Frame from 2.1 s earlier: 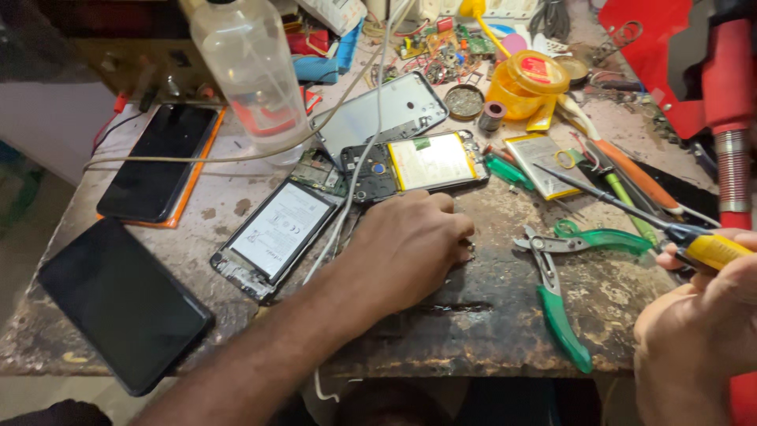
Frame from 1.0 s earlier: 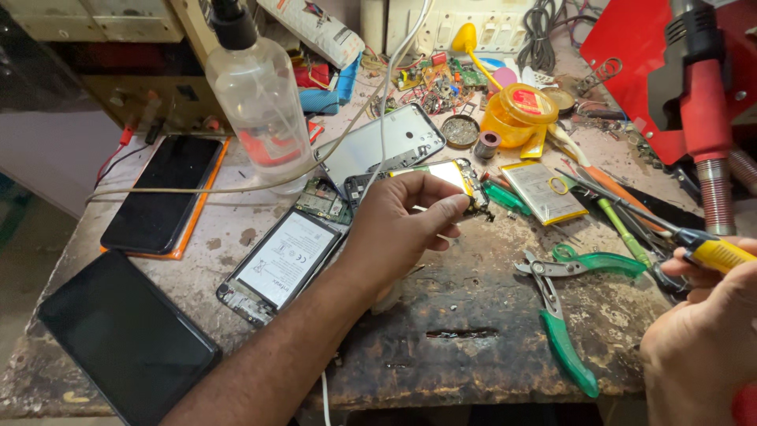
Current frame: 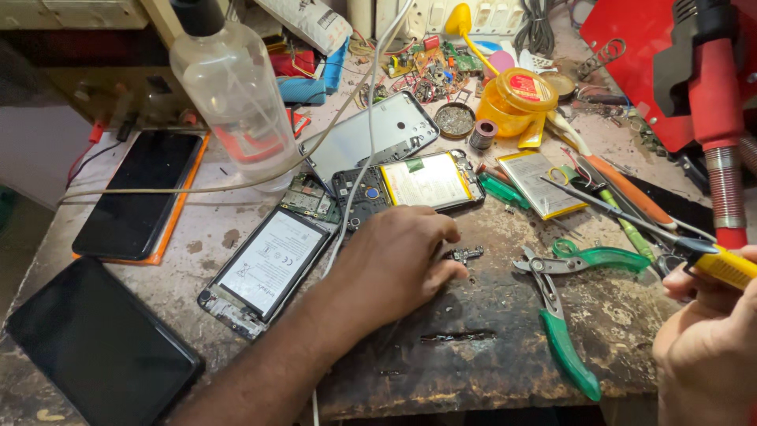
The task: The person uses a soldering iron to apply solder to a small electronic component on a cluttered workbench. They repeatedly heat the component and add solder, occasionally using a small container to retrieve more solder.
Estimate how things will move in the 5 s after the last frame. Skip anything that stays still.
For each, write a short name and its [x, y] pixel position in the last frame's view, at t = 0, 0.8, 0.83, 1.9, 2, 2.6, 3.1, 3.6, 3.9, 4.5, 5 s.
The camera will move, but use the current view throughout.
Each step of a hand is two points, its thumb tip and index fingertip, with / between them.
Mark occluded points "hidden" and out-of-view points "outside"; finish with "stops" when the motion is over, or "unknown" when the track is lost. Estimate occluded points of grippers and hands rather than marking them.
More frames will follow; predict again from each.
yellow soldering iron: [713, 260] [697, 268] [698, 267] [495, 234] [512, 236] [575, 240] [536, 239] [711, 239] [707, 265] [634, 296] [688, 270]
small circuit board: [465, 254] [451, 267] stops
left hand: [461, 278]/[447, 248] [418, 287]/[409, 250] [416, 292]/[404, 246] [428, 285]/[433, 276] [434, 281]/[432, 274] [487, 262]/[486, 260] [467, 274]/[467, 262] [439, 282]/[437, 278] [443, 283]/[438, 277] [445, 281]/[439, 275] [439, 253]/[439, 245]
right hand: outside/[721, 276] [745, 298]/[698, 288] [745, 299]/[698, 288] [474, 294]/[479, 246] [482, 293]/[496, 244] [506, 292]/[563, 247] [489, 268]/[524, 230] [733, 267]/[702, 285] [704, 281]/[683, 287] [647, 291]/[651, 289] [684, 268]/[681, 266]

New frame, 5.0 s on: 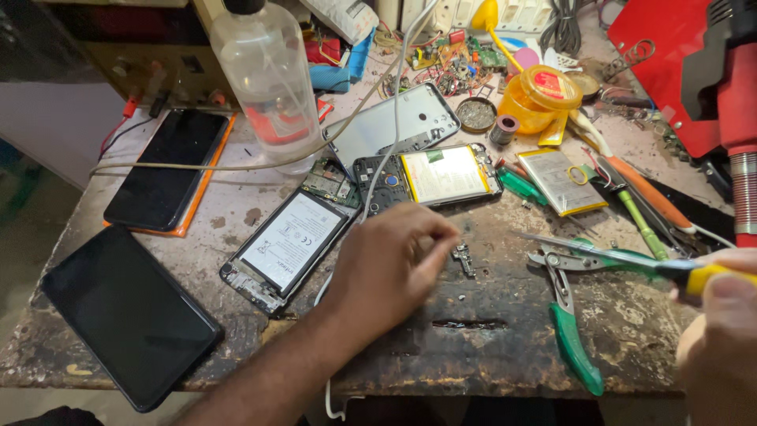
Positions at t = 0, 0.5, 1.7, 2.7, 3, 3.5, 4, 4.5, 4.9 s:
yellow soldering iron: [703, 278] [691, 262] [688, 266] [664, 247] [633, 254] [618, 253] [618, 247] [620, 238] [620, 237]
left hand: [452, 246]/[452, 238] [472, 106]/[468, 105] [460, 102]/[465, 94] [451, 270]/[444, 265] [451, 274]/[446, 267] [450, 273]/[446, 271] [453, 276]/[449, 271] stops
right hand: [699, 276]/[696, 274] [705, 268]/[703, 266] [701, 267]/[705, 268] [658, 235]/[659, 245] [667, 243]/[653, 255] [647, 242]/[637, 249] [648, 229]/[641, 242] [651, 218]/[640, 234] [648, 219]/[641, 231]

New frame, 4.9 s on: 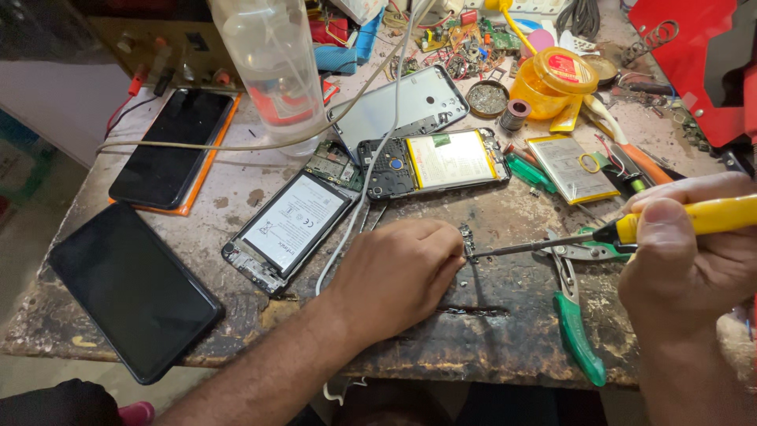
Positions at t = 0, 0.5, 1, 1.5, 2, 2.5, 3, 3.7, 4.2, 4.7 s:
yellow soldering iron: [632, 228] [667, 226] [649, 237] [637, 238] [634, 253] [629, 254] [621, 247] [656, 239] [638, 239] [638, 244]
right hand: [663, 209]/[654, 223] [714, 211]/[673, 225] [690, 222]/[665, 234] [675, 218]/[661, 233] [666, 235]/[654, 247] [658, 237]/[650, 249] [646, 229]/[646, 240] [689, 223]/[668, 240] [677, 220]/[660, 238] [673, 227]/[660, 239]

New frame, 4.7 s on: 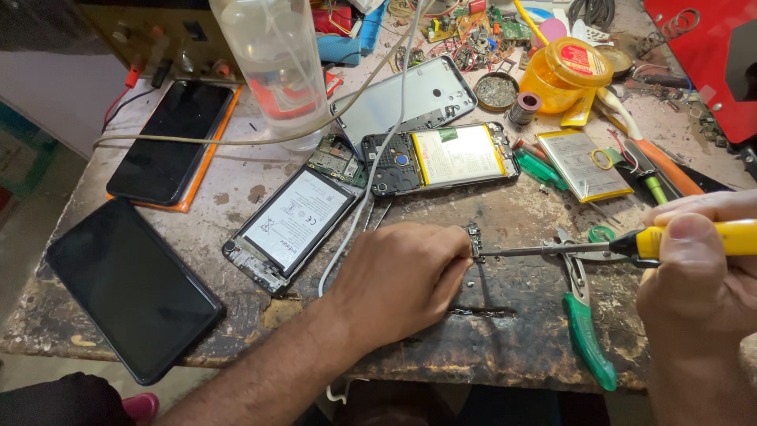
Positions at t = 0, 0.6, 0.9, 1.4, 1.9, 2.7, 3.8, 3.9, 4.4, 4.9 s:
yellow soldering iron: [649, 243] [657, 240] [650, 240] [649, 227] [649, 235] [646, 227] [671, 232] [670, 232] [652, 234] [645, 238]
right hand: [688, 226]/[672, 238] [703, 228]/[679, 240] [691, 225]/[672, 237] [686, 212]/[670, 222] [689, 216]/[675, 226] [683, 206]/[667, 219] [715, 224]/[678, 240] [713, 222]/[679, 238] [697, 225]/[674, 233] [682, 219]/[664, 234]

